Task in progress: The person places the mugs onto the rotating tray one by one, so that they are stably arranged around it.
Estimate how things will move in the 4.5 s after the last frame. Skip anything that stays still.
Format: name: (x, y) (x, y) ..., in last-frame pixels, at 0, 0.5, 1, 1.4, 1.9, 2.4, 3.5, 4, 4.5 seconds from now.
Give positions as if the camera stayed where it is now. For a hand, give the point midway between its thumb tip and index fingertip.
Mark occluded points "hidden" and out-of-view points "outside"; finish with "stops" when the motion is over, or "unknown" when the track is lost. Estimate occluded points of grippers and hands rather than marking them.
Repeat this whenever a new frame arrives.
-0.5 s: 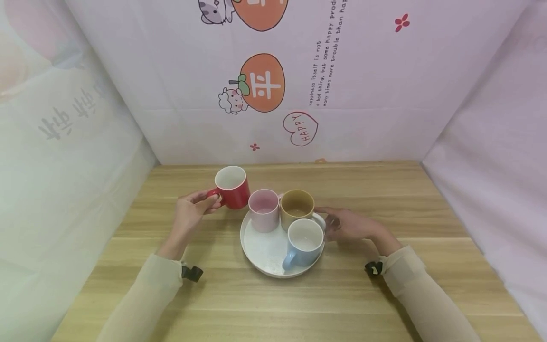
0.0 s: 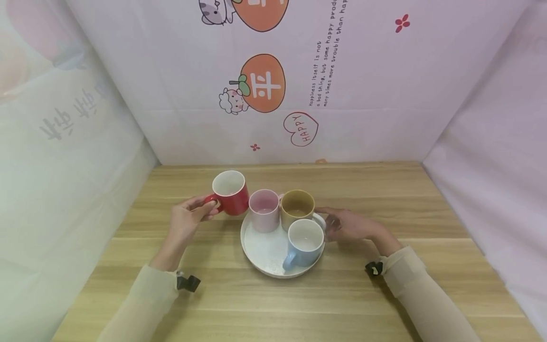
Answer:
red mug with white interior: (231, 194) (228, 200) (233, 214) (242, 221) (253, 227) (264, 233) (272, 237) stops
left hand: (220, 199) (217, 207) (220, 219) (229, 227) (239, 232) (251, 237) (258, 240) (256, 237) (255, 236)

